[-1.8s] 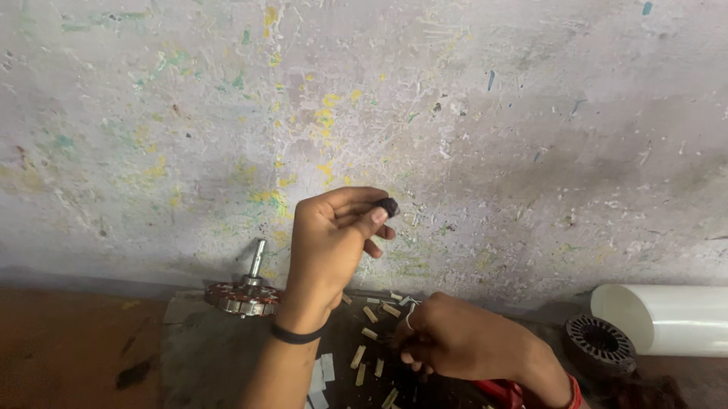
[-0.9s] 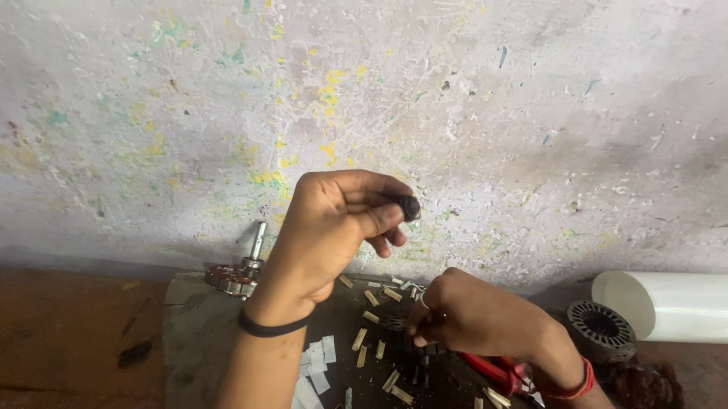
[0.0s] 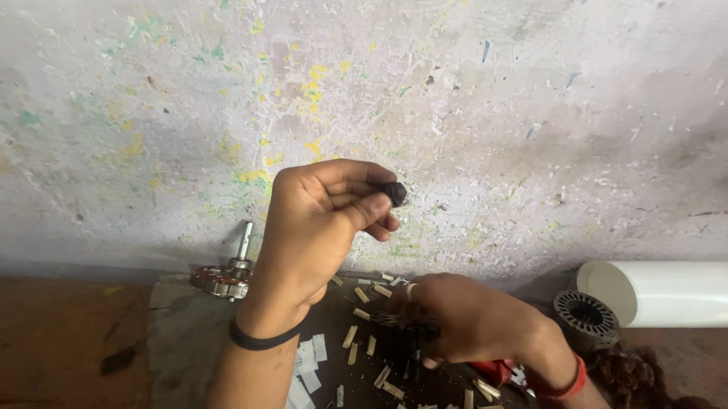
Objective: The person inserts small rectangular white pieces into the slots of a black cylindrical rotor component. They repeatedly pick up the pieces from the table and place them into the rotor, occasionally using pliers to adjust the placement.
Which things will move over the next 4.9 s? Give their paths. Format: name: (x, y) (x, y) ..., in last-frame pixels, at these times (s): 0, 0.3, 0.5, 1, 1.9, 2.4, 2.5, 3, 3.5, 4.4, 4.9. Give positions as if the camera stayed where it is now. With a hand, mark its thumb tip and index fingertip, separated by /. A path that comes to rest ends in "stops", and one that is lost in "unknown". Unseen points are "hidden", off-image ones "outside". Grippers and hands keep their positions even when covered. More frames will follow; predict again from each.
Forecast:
small dark wire bundle: (395, 193) (393, 180) (368, 163) (386, 200) (370, 151) (401, 160) (407, 162) (402, 158) (180, 109) (390, 170) (411, 187)
black slotted rotor with shaft: (412, 329) (407, 324) (408, 302) (416, 295) (424, 326) stops
left hand: (385, 199)/(394, 181) (384, 186)/(391, 167) (362, 169)/(363, 148) (376, 206)/(388, 189) (369, 165)/(362, 139) (394, 174)/(392, 144) (398, 176)/(396, 146) (394, 171)/(391, 147) (206, 129)/(193, 112) (387, 176)/(390, 158) (408, 195)/(410, 180)
right hand: (422, 356)/(402, 327) (422, 340)/(413, 318) (429, 307)/(413, 295) (444, 287)/(420, 262) (405, 349)/(393, 321) (426, 291)/(421, 299) (425, 278)/(420, 283) (457, 346)/(443, 352) (415, 306)/(400, 305) (457, 308)/(446, 312) (461, 338)/(459, 345)

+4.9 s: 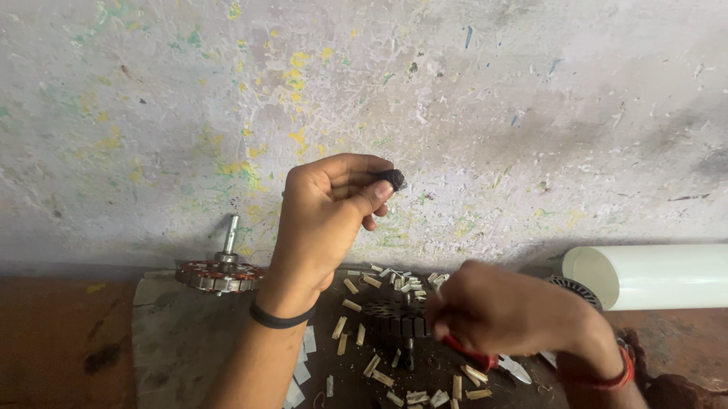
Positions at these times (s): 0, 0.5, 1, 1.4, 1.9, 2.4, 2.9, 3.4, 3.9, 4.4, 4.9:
small dark wire bundle: (394, 180) (388, 171) (388, 169) (390, 175) (389, 170) (393, 173) (412, 193) (434, 227) (434, 230) (432, 220) (417, 206)
left hand: (391, 187)/(392, 173) (384, 178)/(386, 160) (387, 178)/(389, 160) (387, 180)/(389, 164) (387, 176)/(389, 158) (391, 179)/(390, 161) (410, 200)/(409, 182) (428, 232)/(432, 217) (424, 228)/(430, 216) (423, 219)/(429, 204) (415, 215)/(417, 202)
right hand: (446, 328)/(444, 335) (380, 351)/(355, 353) (417, 295)/(402, 299) (439, 398)/outside (480, 215)/(463, 217) (486, 337)/(480, 324) (397, 242)/(392, 220) (444, 209)/(447, 207) (444, 207)/(444, 200) (429, 216)/(417, 216) (417, 251)/(406, 247)

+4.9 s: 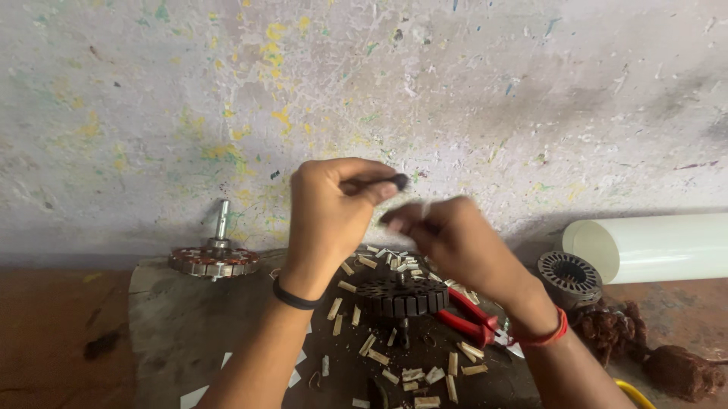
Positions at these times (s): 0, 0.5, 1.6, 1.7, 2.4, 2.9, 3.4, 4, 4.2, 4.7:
small dark wire bundle: (398, 182) (386, 179) (424, 247) (418, 258) (388, 173) (397, 179) (338, 144) (363, 160) (332, 140) (262, 89)
left hand: (397, 191)/(398, 177) (381, 185)/(384, 173) (414, 251)/(429, 236) (407, 261)/(424, 249) (379, 180)/(389, 165) (387, 186)/(398, 173) (334, 154)/(343, 135) (352, 169)/(360, 146) (325, 146)/(332, 126) (258, 103)/(260, 77)
right hand: (400, 229)/(389, 225) (386, 239)/(379, 235) (417, 301)/(415, 319) (405, 315)/(405, 330) (402, 232)/(400, 237) (415, 307)/(409, 318) (385, 277)/(372, 268) (384, 304)/(378, 307) (375, 290)/(358, 292) (422, 306)/(398, 312)

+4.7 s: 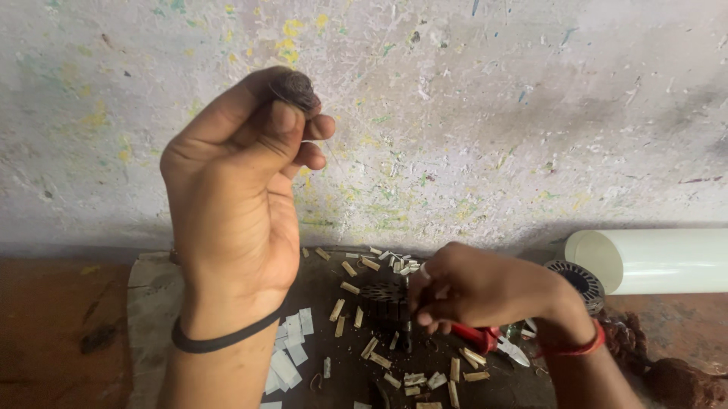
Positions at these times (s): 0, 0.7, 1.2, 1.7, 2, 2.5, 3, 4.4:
small dark wire bundle: (296, 92) (233, 85) (210, 69) (219, 84) (322, 109) (419, 219) (437, 221) (418, 247)
left hand: (291, 106)/(293, 80) (239, 97)/(228, 70) (210, 87)/(206, 63) (220, 97)/(212, 71) (319, 123)/(321, 109) (413, 220)/(424, 208) (427, 222)/(434, 211) (409, 246)/(413, 239)
right hand: (434, 315)/(409, 320) (404, 269)/(391, 270) (392, 243)/(394, 251) (427, 378)/(424, 379) (425, 284)/(411, 255) (451, 215)/(443, 212) (442, 200)/(435, 197) (420, 236)/(419, 239)

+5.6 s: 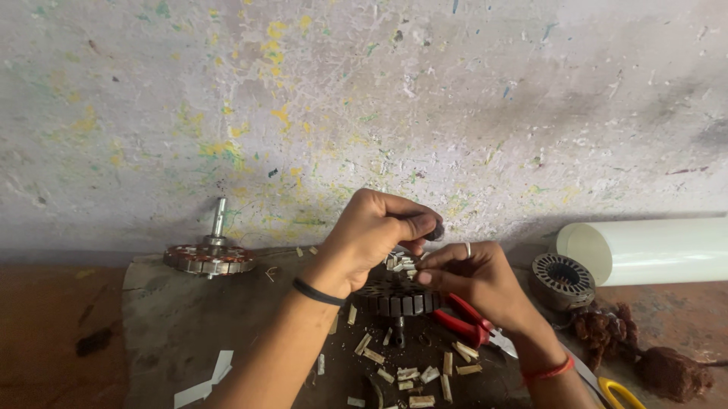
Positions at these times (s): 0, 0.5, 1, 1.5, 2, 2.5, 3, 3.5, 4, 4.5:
small dark wire bundle: (433, 228) (418, 240) (397, 257) (425, 209) (436, 217) (385, 213) (325, 161) (328, 139) (215, 93) (235, 98)
left hand: (432, 227)/(437, 224) (425, 294)/(433, 287) (391, 256)/(403, 252) (417, 206)/(427, 197) (428, 216)/(437, 211) (380, 210)/(388, 203) (313, 154)/(323, 142) (312, 126)/(316, 114) (180, 83)/(201, 75) (212, 85)/(217, 83)
right hand: (427, 276)/(423, 272) (420, 334)/(418, 331) (406, 281)/(405, 274) (431, 270)/(426, 266) (421, 331)/(419, 331) (388, 312)/(382, 304) (412, 266)/(412, 258) (404, 344)/(388, 343) (422, 269)/(413, 260) (412, 366)/(393, 364)

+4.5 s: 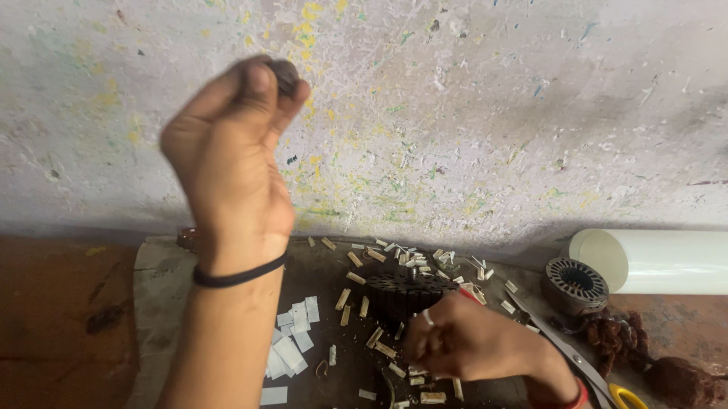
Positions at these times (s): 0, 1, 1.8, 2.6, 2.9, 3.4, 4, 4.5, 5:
small dark wire bundle: (282, 77) (90, 19) (286, 61) (447, 153) (434, 158) (458, 165) (456, 157) (449, 163) (451, 170)
left hand: (261, 61)/(266, 60) (65, 53)/(84, 32) (261, 60)/(270, 51) (440, 157)/(438, 137) (432, 154)/(431, 142) (450, 167)/(455, 143) (448, 157)/(453, 141) (437, 162)/(447, 145) (440, 174)/(453, 160)
right hand: (431, 362)/(412, 358) (432, 267)/(422, 259) (432, 209)/(423, 209) (454, 171)/(449, 164) (436, 201)/(436, 201) (477, 151)/(467, 158) (455, 181)/(444, 189) (450, 202)/(446, 206) (473, 184)/(466, 179)

